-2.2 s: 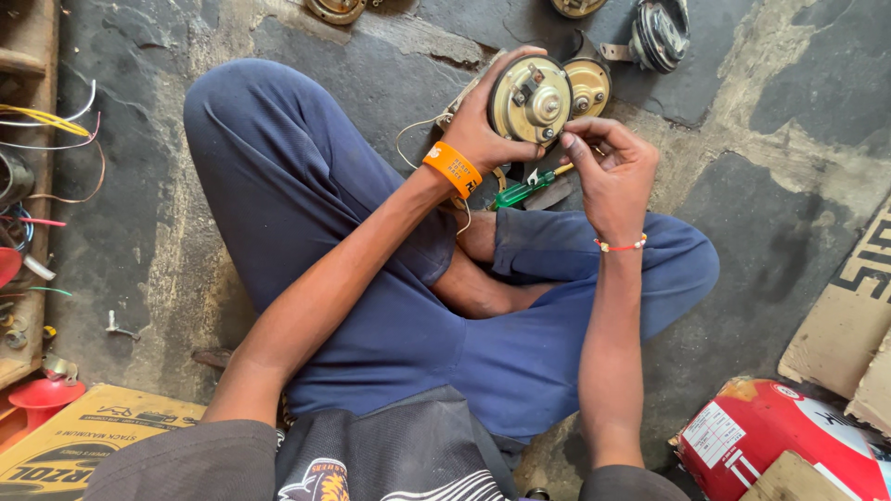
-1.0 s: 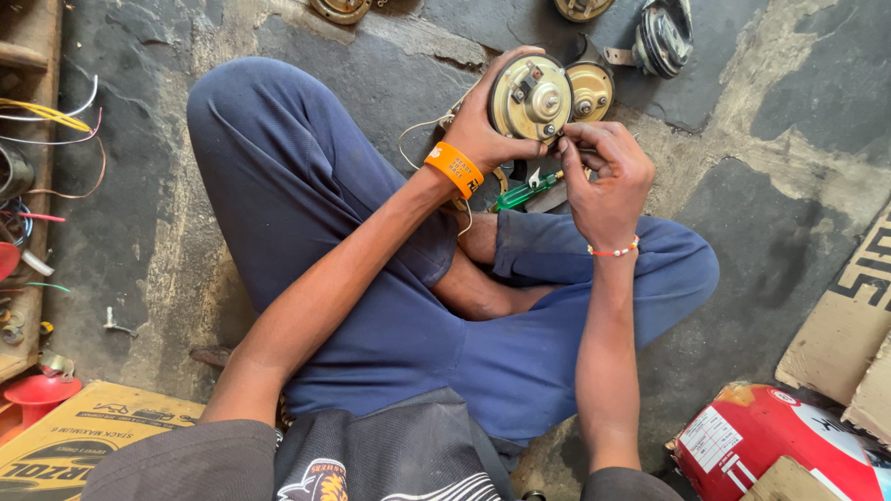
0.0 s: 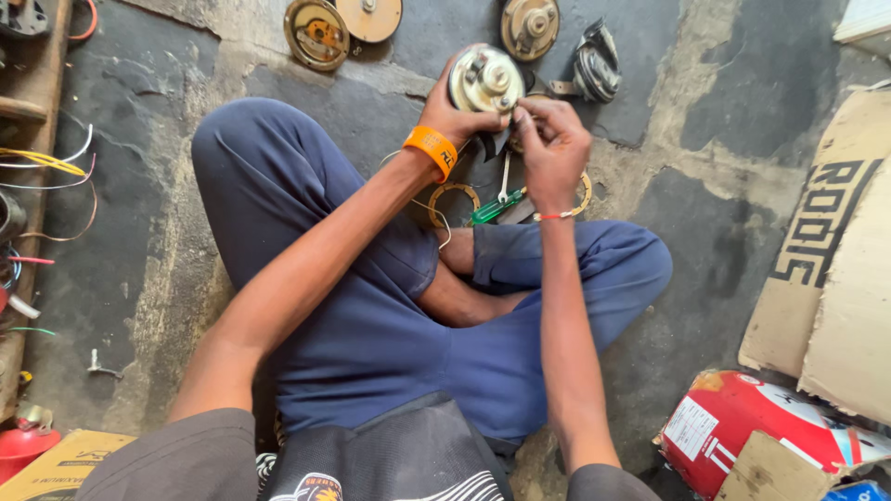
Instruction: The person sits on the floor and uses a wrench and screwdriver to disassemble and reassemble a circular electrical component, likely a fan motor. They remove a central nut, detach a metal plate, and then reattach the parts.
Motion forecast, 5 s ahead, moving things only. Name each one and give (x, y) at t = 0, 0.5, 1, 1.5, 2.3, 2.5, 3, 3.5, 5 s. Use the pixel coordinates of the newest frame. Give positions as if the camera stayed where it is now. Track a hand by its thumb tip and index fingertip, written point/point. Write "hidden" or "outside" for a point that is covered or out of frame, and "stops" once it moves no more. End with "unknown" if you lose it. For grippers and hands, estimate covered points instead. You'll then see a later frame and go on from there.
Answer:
right hand: (521, 110)/(521, 101) (518, 122)/(520, 111) (518, 126)/(524, 112) (508, 130)/(523, 104) (508, 131)/(523, 111) (508, 126)/(509, 116) (503, 133)/(525, 112) (501, 135)/(517, 110) (505, 184)/(524, 169)

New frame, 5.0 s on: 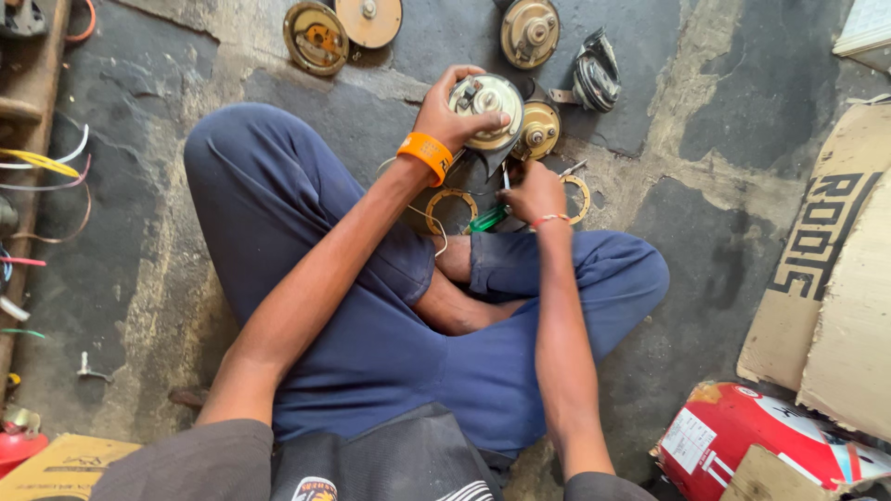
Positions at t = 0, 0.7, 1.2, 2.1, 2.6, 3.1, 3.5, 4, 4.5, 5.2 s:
round vehicle horn with brass back and black trumpet: (486, 111) (485, 122) (477, 119) (485, 123) (492, 120) (496, 124) (493, 128) (502, 136) (497, 123) (494, 93)
small silver open-end wrench: (507, 181) (550, 130) (535, 137) (515, 158) (534, 151) (545, 126) (540, 122) (556, 128) (553, 114) (537, 76)
green-handled screwdriver with yellow shaft: (496, 216) (496, 216) (496, 216) (496, 216) (496, 216) (496, 216) (496, 216) (496, 216) (496, 216) (550, 187)
left hand: (504, 121)/(485, 78) (492, 133)/(502, 76) (457, 160)/(502, 113) (471, 145)/(505, 124) (488, 142)/(514, 129) (479, 164)/(523, 111) (487, 127)/(526, 106) (500, 166)/(518, 122) (500, 157)/(505, 134) (499, 126)/(490, 97)
right hand: (503, 194)/(522, 179) (551, 121)/(577, 110) (535, 124)/(547, 130) (511, 156)/(500, 170) (526, 152)/(525, 145) (550, 136)/(540, 117) (546, 137)/(535, 115) (547, 142)/(537, 124) (591, 122)/(588, 124) (530, 191)/(553, 180)

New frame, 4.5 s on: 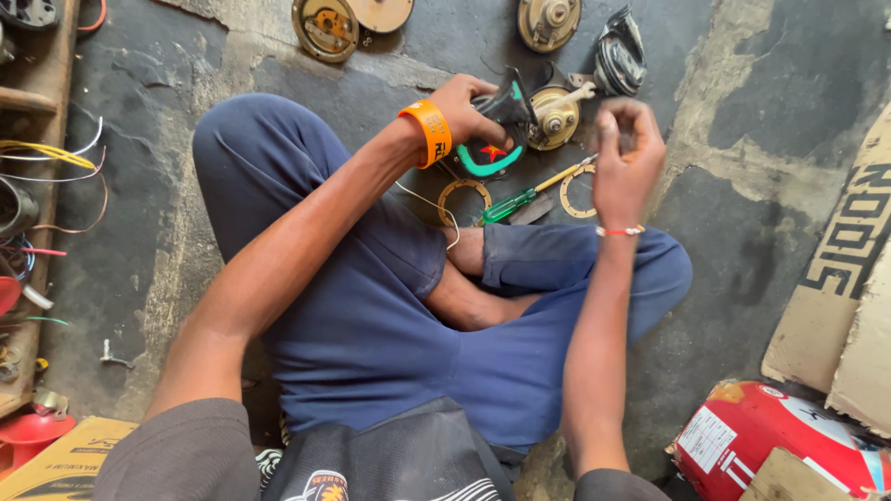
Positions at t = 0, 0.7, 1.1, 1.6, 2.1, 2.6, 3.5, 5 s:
round vehicle horn with brass back and black trumpet: (504, 109) (503, 77) (515, 77) (515, 88) (514, 87) (516, 89) (524, 94) (524, 101)
small silver open-end wrench: (564, 100) (549, 60) (559, 68) (562, 83) (560, 81) (563, 83) (567, 85) hidden
green-handled screwdriver with yellow shaft: (540, 186) (561, 177) (579, 192) (584, 197) (582, 204) (583, 196) (602, 182) (587, 191)
left hand: (506, 145)/(513, 121) (507, 112)/(499, 81) (514, 116)/(489, 67) (508, 129)/(497, 82) (509, 126)/(494, 78) (508, 127)/(497, 82) (508, 129)/(503, 98) (511, 131)/(501, 83)
right hand: (604, 110)/(601, 112) (538, 182)/(563, 170) (595, 234)/(601, 207) (600, 227)/(618, 200) (600, 242)/(617, 216) (599, 229)/(615, 200) (616, 208)/(623, 174) (605, 217)/(629, 199)

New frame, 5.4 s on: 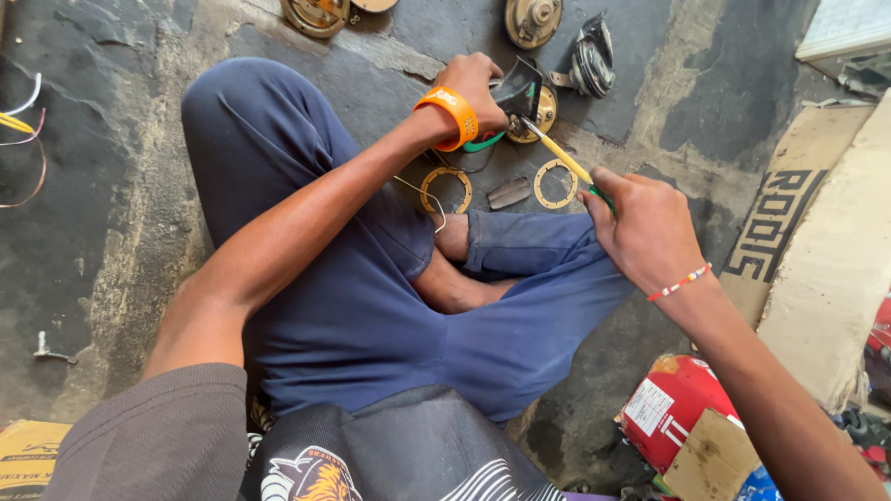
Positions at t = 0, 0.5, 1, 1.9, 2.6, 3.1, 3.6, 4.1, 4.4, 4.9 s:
round vehicle horn with brass back and black trumpet: (512, 92) (516, 93) (500, 65) (495, 116) (485, 114) (477, 110) stops
small silver open-end wrench: hidden hidden hidden hidden hidden hidden (541, 113) (516, 124) (512, 123) (529, 126)
green-handled screwdriver with yellow shaft: (574, 167) (572, 171) (521, 196) (474, 208) stops
left hand: (496, 114)/(494, 75) (492, 108)/(496, 75) (486, 80)/(489, 46) (469, 145)/(514, 86) (466, 159)/(517, 87) (484, 126)/(507, 56) (455, 166)/(505, 82) (452, 141)/(499, 87) (455, 136)/(502, 88) (459, 152)/(505, 98)
right hand: (582, 196)/(593, 178) (576, 199)/(584, 180) (545, 211)/(536, 194) (467, 154)/(480, 151) (470, 154)/(478, 153) (469, 160)/(481, 145) (543, 120)/(528, 117) (517, 121)/(511, 118) (513, 121)/(508, 117) (520, 128)/(511, 109)

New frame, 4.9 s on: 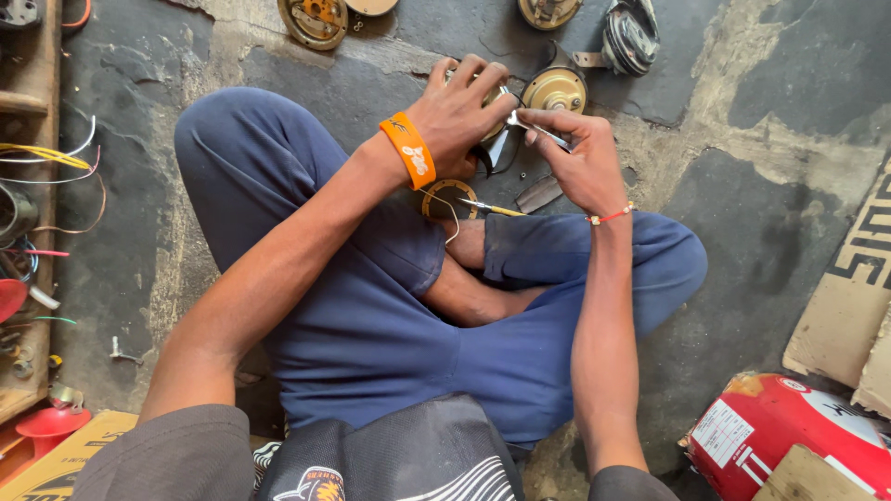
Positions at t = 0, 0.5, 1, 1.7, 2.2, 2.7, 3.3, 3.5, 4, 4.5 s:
small silver open-end wrench: (540, 131) (542, 132) (549, 130) (547, 132) (550, 133) (542, 133) (520, 134) (519, 129) (526, 125) (513, 130)
left hand: (467, 163)/(509, 103) (470, 165)/(516, 102) (480, 162)/(515, 98) (475, 162)/(518, 104) (468, 159)/(517, 104) (470, 155)/(517, 102) (478, 146)/(511, 107) stops
right hand: (529, 135)/(519, 113) (531, 130)/(523, 117) (542, 130)/(534, 114) (535, 139)/(529, 122) (542, 144)/(536, 118) (532, 137)/(528, 122) (518, 136)/(518, 134) (519, 127)/(517, 127) (530, 133)/(527, 124) (511, 130)/(511, 130)

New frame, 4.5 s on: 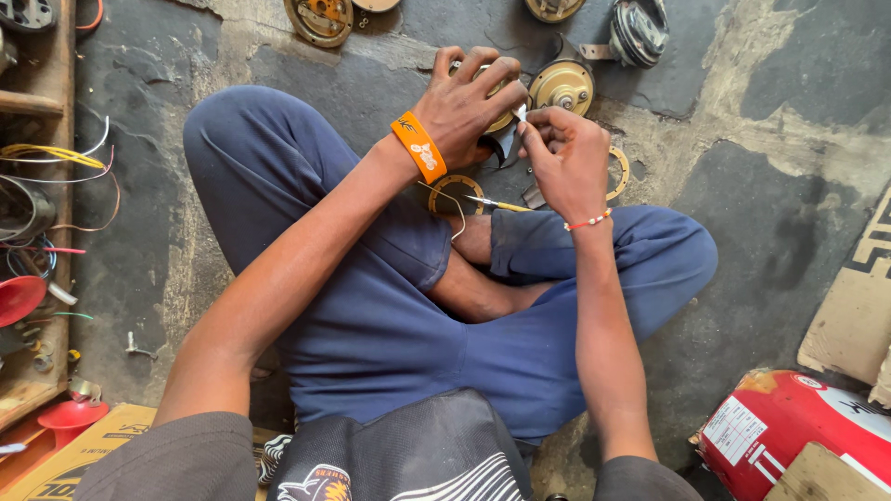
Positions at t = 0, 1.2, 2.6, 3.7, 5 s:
round vehicle horn with brass back and black trumpet: (491, 109) (495, 115) (497, 123) (500, 115) (477, 39)
small silver open-end wrench: (523, 122) (539, 113) (542, 109) (544, 104) (505, 2)
green-handled screwdriver with yellow shaft: (512, 207) (512, 207) (512, 207) (512, 207) (484, 204)
left hand: (486, 143)/(520, 94) (482, 157)/(523, 103) (497, 151)/(522, 100) (497, 133)/(515, 93) (504, 63)/(489, 44)
right hand: (521, 123)/(521, 122) (555, 125)/(534, 107) (555, 114)/(544, 96) (559, 131)/(548, 92) (506, 198)/(500, 198)

